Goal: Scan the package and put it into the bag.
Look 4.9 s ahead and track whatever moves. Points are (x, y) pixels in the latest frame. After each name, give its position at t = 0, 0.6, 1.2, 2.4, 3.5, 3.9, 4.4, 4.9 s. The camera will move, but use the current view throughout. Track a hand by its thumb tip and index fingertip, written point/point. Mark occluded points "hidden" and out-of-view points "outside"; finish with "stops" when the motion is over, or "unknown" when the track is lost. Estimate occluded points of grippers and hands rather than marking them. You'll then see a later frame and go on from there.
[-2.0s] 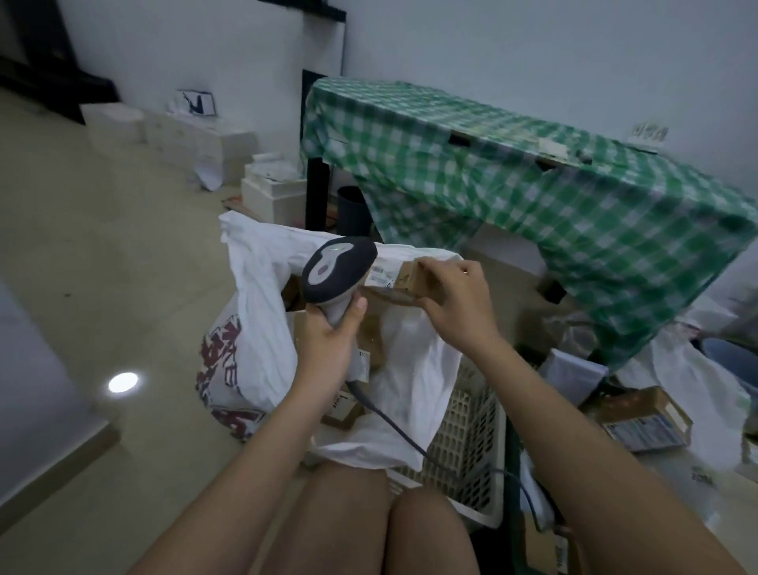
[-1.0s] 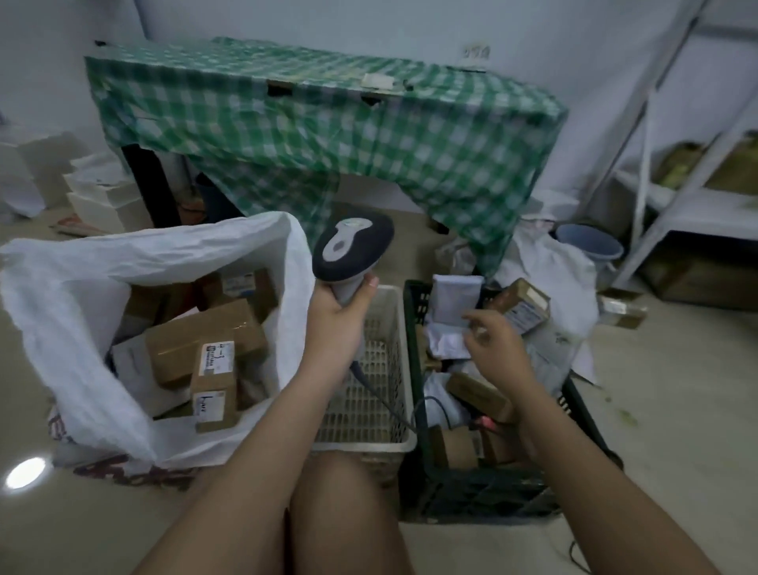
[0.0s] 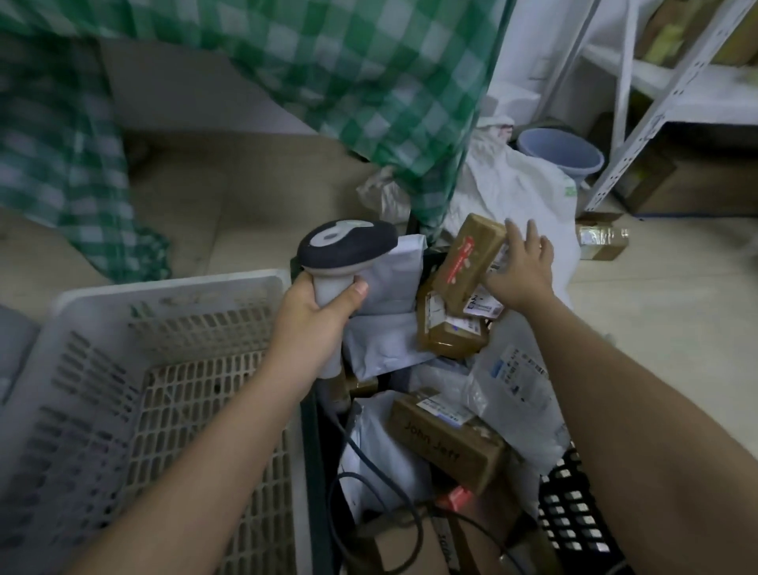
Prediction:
handheld barcode scanner: (341, 268) (325, 300) (182, 453) (306, 563) hidden hidden hidden hidden
cardboard box with red print: (471, 264) (453, 306) (424, 398) (471, 302) hidden hidden outside outside
left hand: (360, 278)/(353, 265) (346, 318)/(341, 299) (240, 511)/(219, 439) outside/(327, 505) unknown
right hand: (484, 272)/(510, 221) (461, 309)/(481, 255) (506, 323)/(486, 323) (546, 218)/(538, 210) unknown

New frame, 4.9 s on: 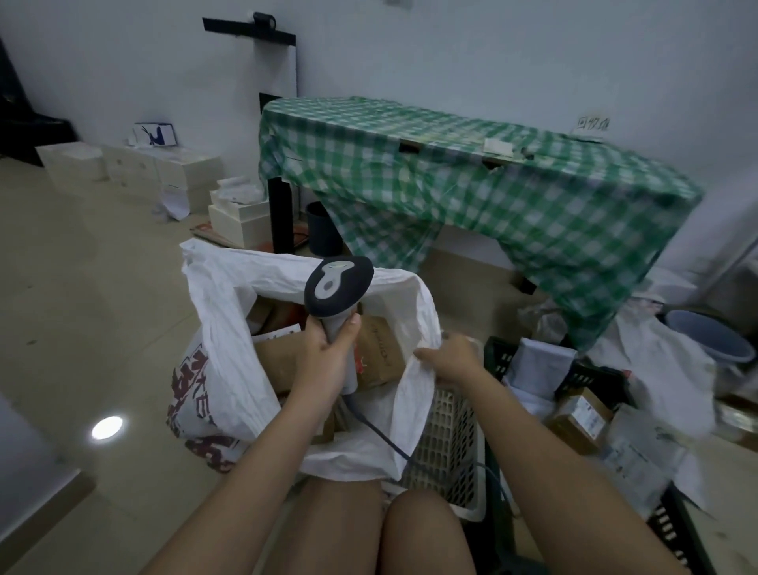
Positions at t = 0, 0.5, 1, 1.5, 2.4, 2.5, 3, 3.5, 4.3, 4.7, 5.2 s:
handheld barcode scanner: (339, 301) (411, 302) (559, 356) (572, 375) (566, 364) (564, 360) (511, 362) (516, 380) (524, 366) (533, 372) (546, 390)
white padded mailer marked 7002: (640, 456) (640, 456) (640, 456) (642, 459) (655, 413) (648, 403) (587, 374) (597, 361) (616, 404) (625, 406) (636, 389)
large white woven sack: (302, 362) (304, 369) (391, 389) stops
left hand: (356, 312)/(343, 298) (429, 318)/(420, 302) (572, 373)/(564, 353) (582, 387)/(572, 376) (579, 377)/(568, 365) (577, 376)/(566, 360) (521, 384)/(512, 368) (531, 396)/(519, 376) (550, 383)/(519, 365) (550, 390)/(528, 363) (563, 412)/(549, 383)
right hand: (416, 351)/(437, 332) (469, 342)/(477, 334) (590, 440)/(592, 435) (652, 442)/(712, 440) (690, 435)/(684, 437) (689, 426)/(683, 423) (627, 393)/(624, 385) (623, 400)/(630, 389) (707, 448)/(692, 438) (712, 406)/(711, 406) (698, 430)/(706, 424)

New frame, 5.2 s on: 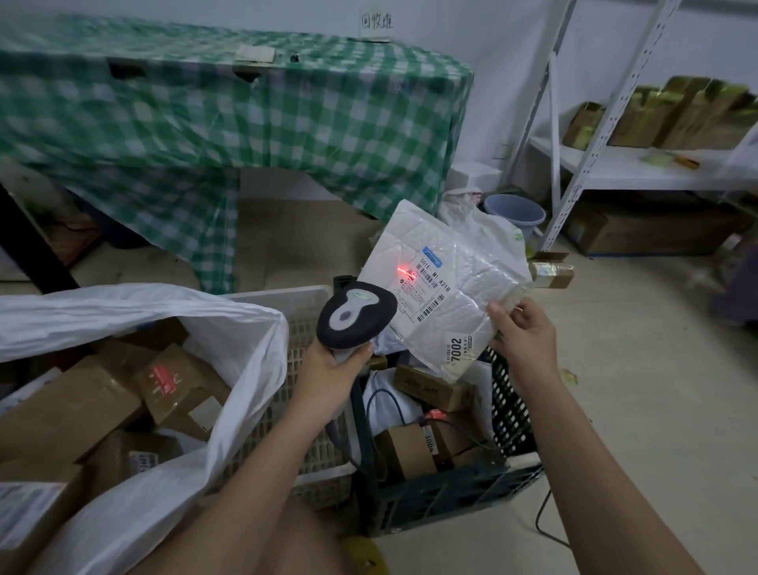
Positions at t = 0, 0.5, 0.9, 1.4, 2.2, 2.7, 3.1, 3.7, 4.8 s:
handheld barcode scanner: (353, 326) (372, 333) (376, 332) (314, 309) outside outside outside (355, 315) (366, 335)
white padded mailer marked 7002: (438, 288) (442, 295) (444, 297) (427, 261) (105, 344) (113, 368) (169, 379) stops
left hand: (372, 343)/(357, 316) (386, 357)/(374, 324) (389, 358)/(375, 321) (344, 330)/(323, 303) outside outside (37, 375)/(33, 368) (374, 324)/(369, 315) (381, 348)/(376, 329)
right hand: (491, 305)/(494, 298) (496, 309)/(497, 298) (498, 310)/(497, 299) (481, 280)/(483, 273) (127, 301)/(112, 297) (142, 388)/(132, 368) (225, 358)/(214, 354) (454, 387)/(452, 385) (449, 375)/(468, 371)

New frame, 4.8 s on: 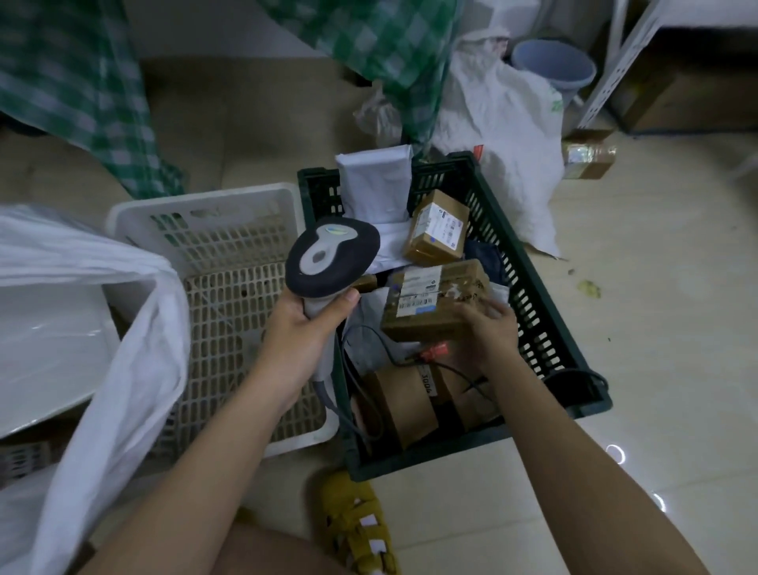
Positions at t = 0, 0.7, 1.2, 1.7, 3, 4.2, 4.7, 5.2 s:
handheld barcode scanner: (329, 273) (284, 316) (278, 317) (277, 323) (329, 352) (328, 354) (130, 360) hidden
flat John Jeff cardboard box: (436, 300) (389, 359) (371, 357) (375, 353) (397, 234) (398, 234) (323, 124) outside
left hand: (354, 292)/(346, 261) (316, 345)/(294, 299) (307, 342)/(289, 303) (307, 347)/(293, 313) (350, 382)/(347, 342) (356, 386)/(345, 338) (215, 413)/(154, 329) unknown
right hand: (455, 309)/(481, 301) (381, 276)/(409, 250) (378, 377)/(389, 296) (407, 400)/(410, 344) (452, 230)/(464, 197) (451, 230)/(462, 195) (446, 141)/(467, 61) unknown

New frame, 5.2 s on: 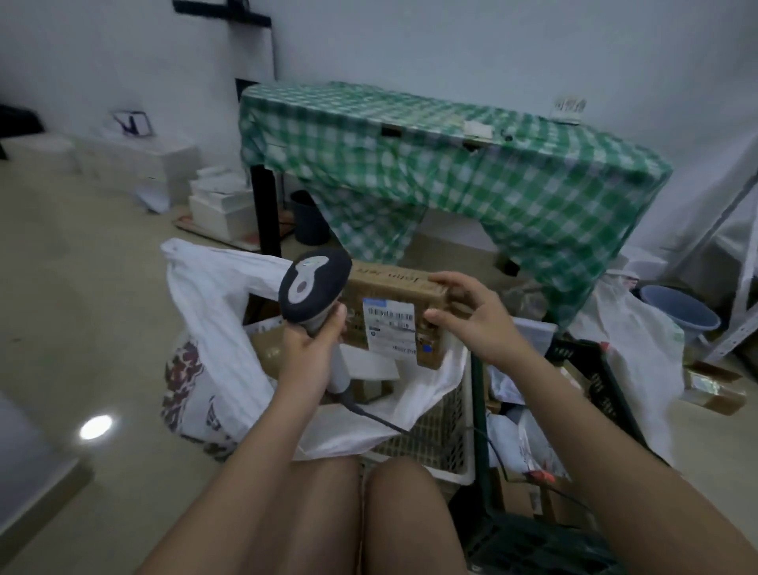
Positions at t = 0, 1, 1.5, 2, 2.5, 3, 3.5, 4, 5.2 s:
handheld barcode scanner: (315, 301) (387, 312) (522, 367) (505, 379) (493, 365) (493, 360) (499, 366) stops
flat John Jeff cardboard box: (394, 313) (379, 328) (373, 334) stops
small cardboard box with scribbled label: hidden hidden hidden hidden hidden (512, 487) (508, 502) (509, 500) (552, 460)
left hand: (340, 306)/(340, 305) (407, 325)/(406, 311) (534, 387)/(525, 368) (518, 394)/(509, 384) (506, 382)/(494, 365) (505, 381)/(488, 360) (511, 388)/(496, 365) stops
right hand: (427, 312)/(429, 279) (479, 372)/(477, 368) (572, 473)/(575, 479) (510, 475)/(501, 466) (502, 479)/(498, 457) (520, 472)/(530, 462) (506, 496)/(518, 491) (507, 495)/(518, 485) (563, 496)/(573, 437)

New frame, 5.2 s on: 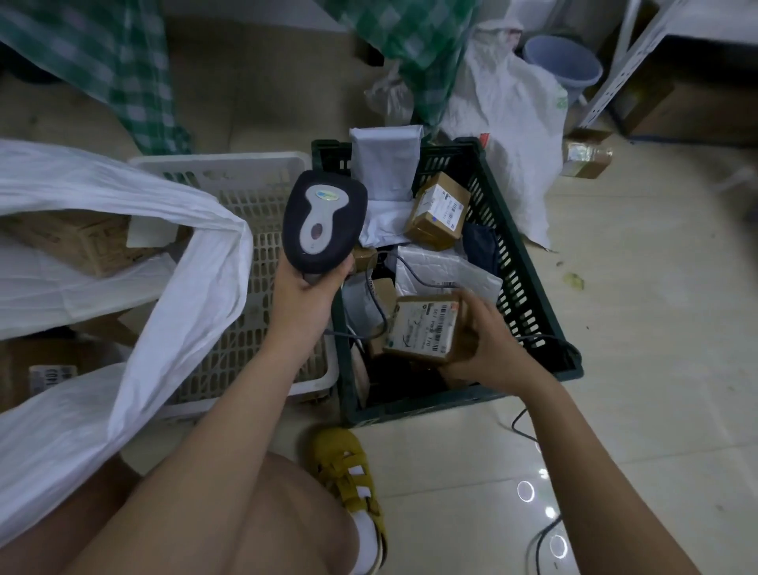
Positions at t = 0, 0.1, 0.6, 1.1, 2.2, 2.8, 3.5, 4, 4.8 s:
handheld barcode scanner: (322, 230) (325, 232) (290, 259) (282, 264) (302, 272) (293, 261) (298, 237) (341, 254) (324, 260)
small cardboard box with scribbled label: (426, 328) (436, 324) (379, 368) (376, 361) (390, 332) (369, 323) (420, 230) (414, 204) (415, 216)
left hand: (348, 259)/(322, 226) (350, 264)/(322, 231) (321, 293)/(283, 240) (309, 298)/(275, 246) (335, 303)/(299, 256) (324, 291)/(290, 245) (333, 270)/(308, 219) (371, 291)/(369, 256) (351, 286)/(343, 277)
right hand: (440, 372)/(449, 290) (455, 374)/(464, 284) (388, 405)/(389, 304) (382, 332)/(391, 288) (419, 326)/(429, 308) (377, 334)/(392, 275) (426, 268)/(471, 211) (405, 254)/(456, 184) (408, 259)/(459, 193)

